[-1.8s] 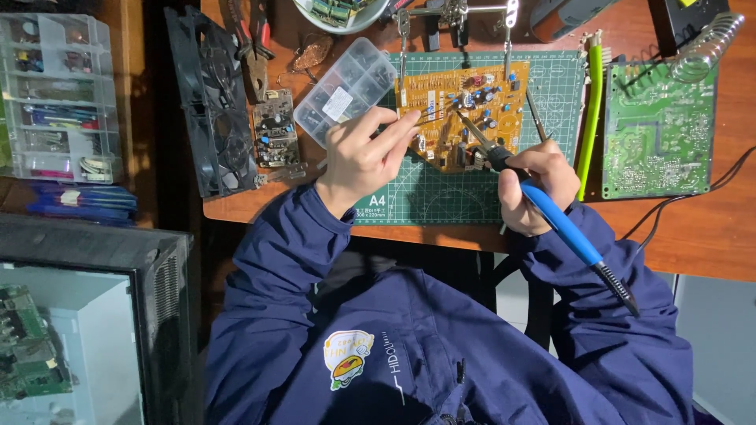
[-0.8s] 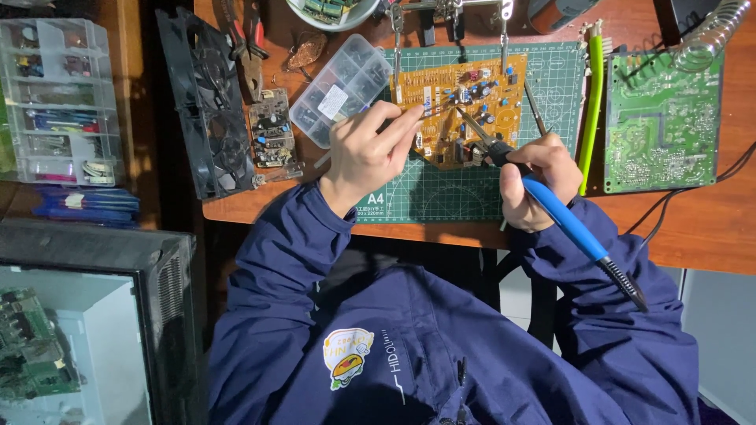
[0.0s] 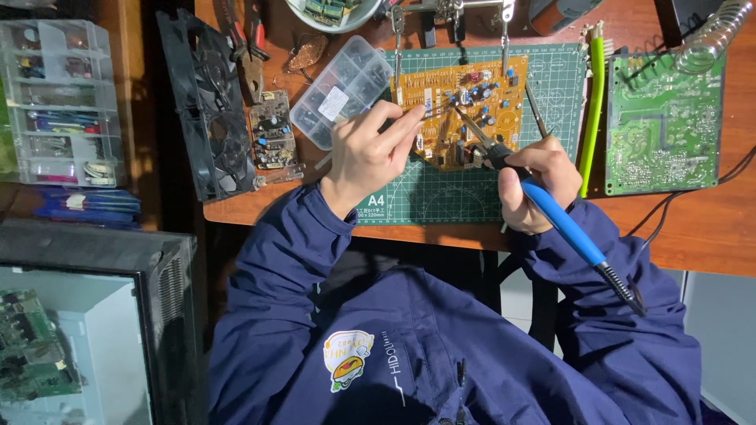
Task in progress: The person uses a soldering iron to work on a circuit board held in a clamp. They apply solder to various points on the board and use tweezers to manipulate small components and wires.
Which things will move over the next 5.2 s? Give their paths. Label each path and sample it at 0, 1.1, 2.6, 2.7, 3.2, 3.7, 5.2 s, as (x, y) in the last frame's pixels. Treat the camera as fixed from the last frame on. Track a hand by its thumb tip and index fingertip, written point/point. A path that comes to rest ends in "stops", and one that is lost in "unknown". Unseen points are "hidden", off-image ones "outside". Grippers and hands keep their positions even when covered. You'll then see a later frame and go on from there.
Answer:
blue-handled soldering iron: (549, 207) (555, 204) (547, 205) (545, 205) (544, 204) (543, 206) (580, 211)
right hand: (508, 168)/(510, 159) (512, 165)/(512, 157) (504, 168)/(505, 160) (503, 167)/(503, 159) (502, 170)/(503, 160) (504, 171)/(503, 161) (530, 175)/(529, 170)

